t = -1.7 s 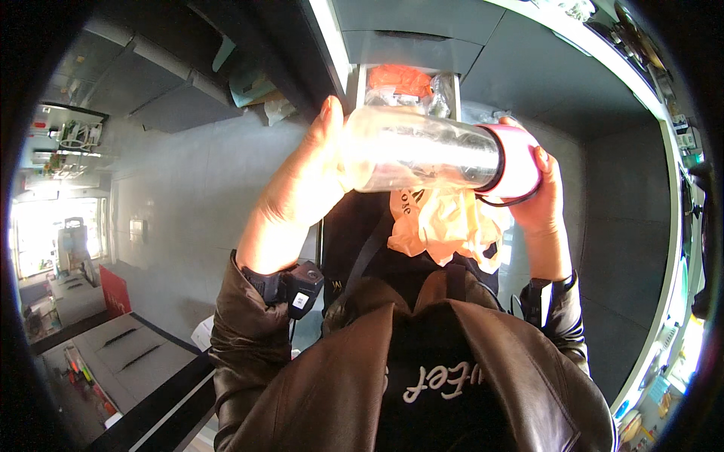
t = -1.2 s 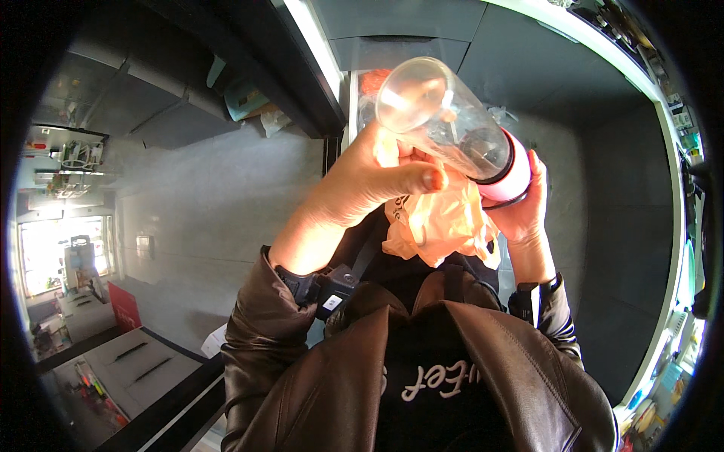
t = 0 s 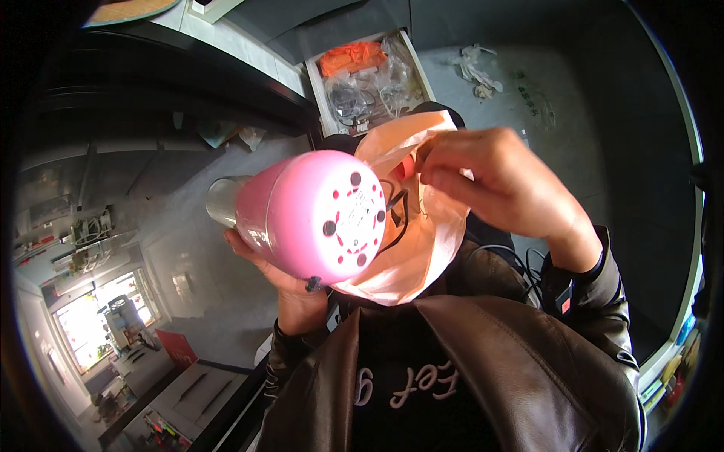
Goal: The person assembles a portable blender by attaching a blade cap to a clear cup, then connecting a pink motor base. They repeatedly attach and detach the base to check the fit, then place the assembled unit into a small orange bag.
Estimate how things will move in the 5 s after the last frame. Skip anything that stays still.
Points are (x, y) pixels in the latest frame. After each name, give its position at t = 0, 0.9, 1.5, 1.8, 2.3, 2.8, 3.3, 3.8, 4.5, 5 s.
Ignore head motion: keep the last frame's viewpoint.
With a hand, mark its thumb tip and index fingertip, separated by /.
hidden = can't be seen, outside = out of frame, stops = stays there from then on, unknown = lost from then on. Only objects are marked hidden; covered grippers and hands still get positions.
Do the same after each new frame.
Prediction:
clear blender cup with black blade cap: (226, 201) (227, 219) (218, 222) (213, 220) (231, 222) (235, 225) (226, 220) (291, 206) (244, 227) (251, 205)
pink blender motor base: (311, 215) (313, 223) (304, 224) (302, 225) (326, 229) (329, 221) (329, 207) (419, 201) (434, 195) (426, 195)
pale orange plastic bag: (416, 220) (406, 197) (417, 212) (446, 182) (449, 191) (423, 180) (364, 251) stops
small pink round lid: (404, 168) hidden hidden hidden hidden hidden (438, 198) (465, 248) (466, 243) (473, 241)
left hand: (219, 236)/(258, 176) (224, 249)/(252, 202) (216, 254)/(242, 200) (211, 252)/(236, 199) (225, 259)/(262, 193) (234, 255)/(263, 203) (228, 245)/(260, 184) (350, 270)/(302, 158) (254, 279)/(270, 159) (217, 242)/(274, 157)
right hand: (436, 178)/(430, 170) (370, 199)/(359, 203) (391, 222)/(375, 207) (426, 199)/(404, 166) (412, 204)/(393, 182) (380, 199)/(375, 189) (415, 215)/(398, 189) (460, 229)/(412, 147) (468, 222)/(416, 156) (476, 220)/(421, 165)

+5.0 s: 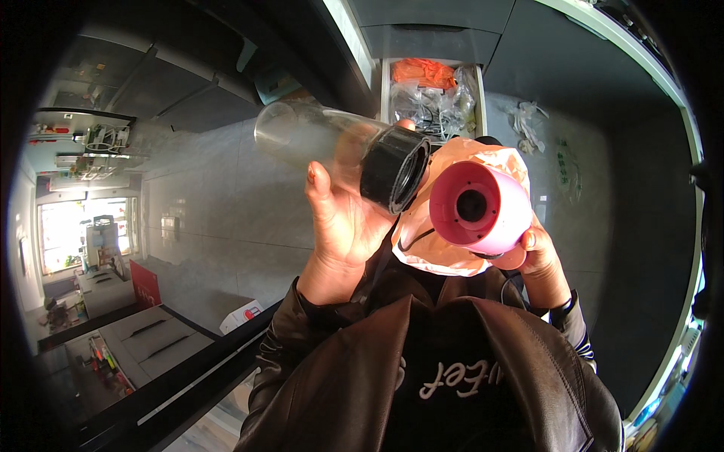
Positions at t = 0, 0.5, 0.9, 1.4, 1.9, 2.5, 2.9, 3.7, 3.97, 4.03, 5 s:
clear blender cup with black blade cap: (342, 149) (350, 153) (356, 153) (362, 158) (369, 158) (373, 161) (380, 163) (372, 164) (362, 158) stops
pink blender motor base: (481, 208) (478, 211) (482, 208) (489, 204) (490, 202) (491, 211) (490, 212) (479, 207) (469, 197) stops
small pink round lid: (509, 259) (507, 259) (505, 257) (503, 254) (501, 254) (504, 260) (502, 259) (498, 257) (502, 233) stops
left hand: (298, 167)/(375, 119) (291, 154)/(389, 128) (297, 152)/(399, 129) (392, 199)/(393, 126) (412, 200)/(400, 130) (428, 223)/(416, 137) (412, 232)/(417, 131) (320, 176)/(341, 115) (302, 156)/(333, 123) (303, 153)/(333, 125) (295, 150)/(338, 129)

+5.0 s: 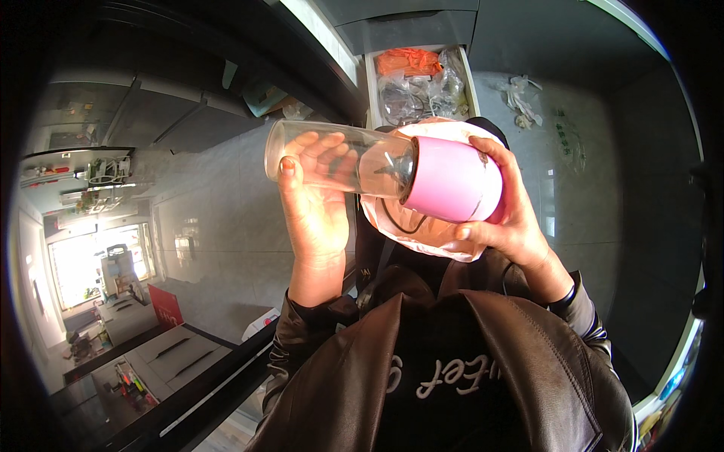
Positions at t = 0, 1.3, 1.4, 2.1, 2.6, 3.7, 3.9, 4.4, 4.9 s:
clear blender cup with black blade cap: (339, 158) (354, 143) (361, 139) (375, 155) (378, 149) (374, 151) (368, 145) (370, 150) (374, 152)
pink blender motor base: (455, 180) (460, 178) (464, 175) (475, 173) (479, 169) stops
left hand: (272, 162)/(315, 134) (271, 150)/(307, 110) (275, 151)/(298, 109) (308, 119)/(330, 128) (331, 123)/(335, 117) (343, 172)/(331, 104) (324, 135)/(320, 107) (330, 135)/(328, 112) (331, 149)/(341, 97)
right hand: (458, 230)/(471, 143) (467, 221)/(481, 140) (475, 207)/(483, 138) (490, 196)/(486, 136) (499, 189)/(487, 133) (502, 185)/(488, 131) (502, 187)/(487, 131) (497, 192)/(488, 130) (502, 186)/(488, 133)

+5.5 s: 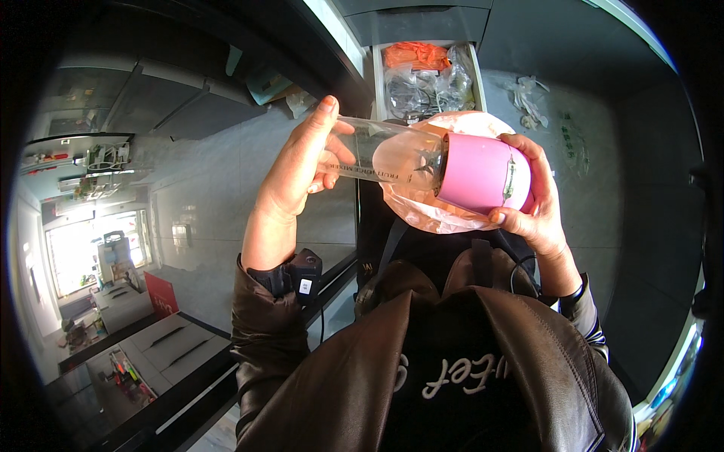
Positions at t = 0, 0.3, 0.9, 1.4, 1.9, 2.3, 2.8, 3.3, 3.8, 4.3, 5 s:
clear blender cup with black blade cap: (385, 153) (382, 151) (387, 149) (382, 153) (384, 153) (391, 159) (388, 161) (391, 159) (391, 154) (412, 155) (399, 154)
pink blender motor base: (484, 174) (488, 175) (485, 176) (483, 182) (483, 180) (484, 179) (482, 179) (481, 178) (487, 177) (489, 179) (488, 137)
small pink round lid: (526, 206) (515, 222) (512, 224) (510, 226) (511, 225) (511, 223) (510, 224) (509, 223) (510, 223) (512, 220) (527, 193)
left hand: (324, 97)/(348, 130) (353, 134)/(355, 113) (324, 103)/(350, 97) (329, 110)/(349, 84) (339, 121)/(356, 89) (336, 110)/(353, 116) (335, 106)/(351, 105) (352, 120)/(357, 117) (365, 156)/(357, 96) (384, 139)/(370, 116) (347, 139)/(366, 142)
right hand: (492, 218)/(504, 136) (508, 193)/(494, 140) (501, 199)/(493, 141) (502, 193)/(486, 144) (502, 190)/(485, 144) (502, 190)/(487, 144) (500, 190)/(487, 143) (500, 189)/(486, 141) (508, 189)/(488, 143) (513, 190)/(491, 138) (518, 142)/(511, 106)

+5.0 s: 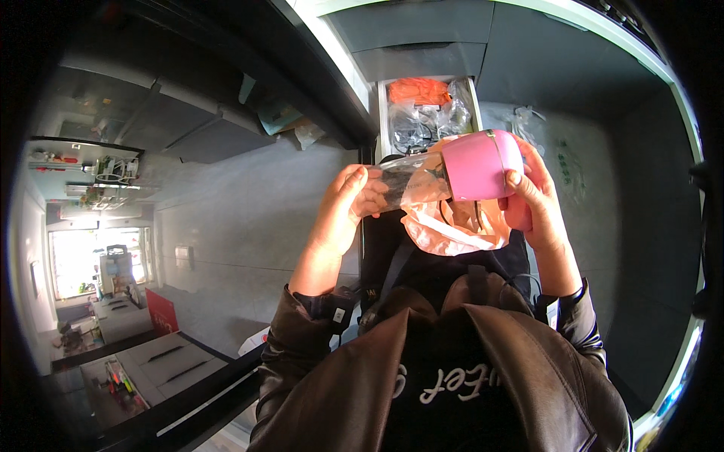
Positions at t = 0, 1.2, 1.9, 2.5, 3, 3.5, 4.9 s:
clear blender cup with black blade cap: (405, 183) (388, 227) (393, 227) (401, 192) (436, 137) (435, 126) (404, 147)
pink blender motor base: (482, 166) (441, 188) (443, 182) (475, 177) (494, 181) (493, 186) (483, 187)
small pink round lid: (517, 214) (533, 211) (525, 209) (513, 220) (501, 223) (499, 227) (491, 231)
left hand: (360, 169)/(375, 172) (400, 250)/(402, 191) (406, 251)/(407, 189) (388, 229)/(389, 166) (403, 152)/(414, 95) (459, 178)/(435, 101) (459, 201)/(430, 119)
right hand: (507, 169)/(503, 137) (484, 238)/(494, 164) (478, 235)/(491, 174) (491, 198)/(483, 138) (515, 171)/(475, 165) (515, 168)/(467, 169) (507, 177)/(464, 175)

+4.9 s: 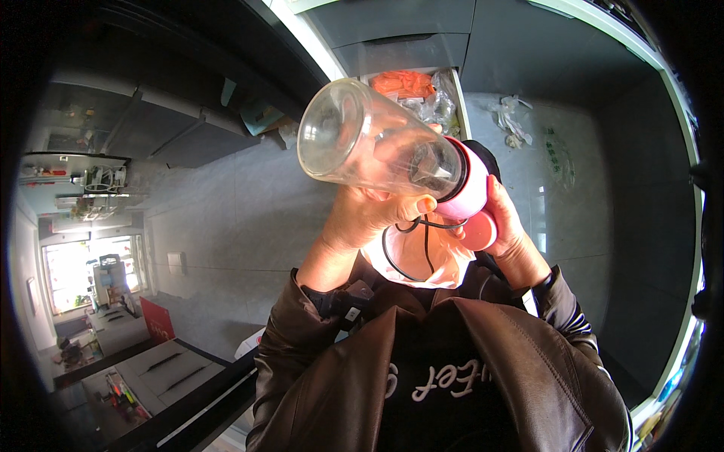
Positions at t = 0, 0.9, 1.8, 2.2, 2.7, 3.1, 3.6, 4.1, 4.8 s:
clear blender cup with black blade cap: (379, 147) (367, 152) (340, 196) (331, 190) (329, 190) (330, 190) (331, 185) (332, 184) (336, 180)
pink blender motor base: (466, 186) (454, 198) (439, 212) (428, 212) (423, 216) (424, 217) (428, 217) (429, 219) (436, 215)
small pink round lid: (477, 231) (472, 237) (470, 243) (466, 241) (467, 245) (473, 243) (493, 217) (488, 227) (471, 254)
left hand: (436, 206)/(403, 116) (416, 211)/(393, 123) (429, 252)/(378, 152) (414, 249)/(367, 157) (409, 253)/(363, 159) (410, 255)/(363, 160) (410, 249)/(361, 154) (413, 249)/(363, 155) (417, 244)/(367, 153)
right hand: (493, 174)/(446, 173) (474, 182)/(437, 189) (458, 187)/(418, 206) (456, 185)/(421, 215) (453, 194)/(421, 218) (454, 191)/(422, 199) (505, 153)/(455, 161) (489, 164)/(448, 173) (465, 202)/(418, 207)

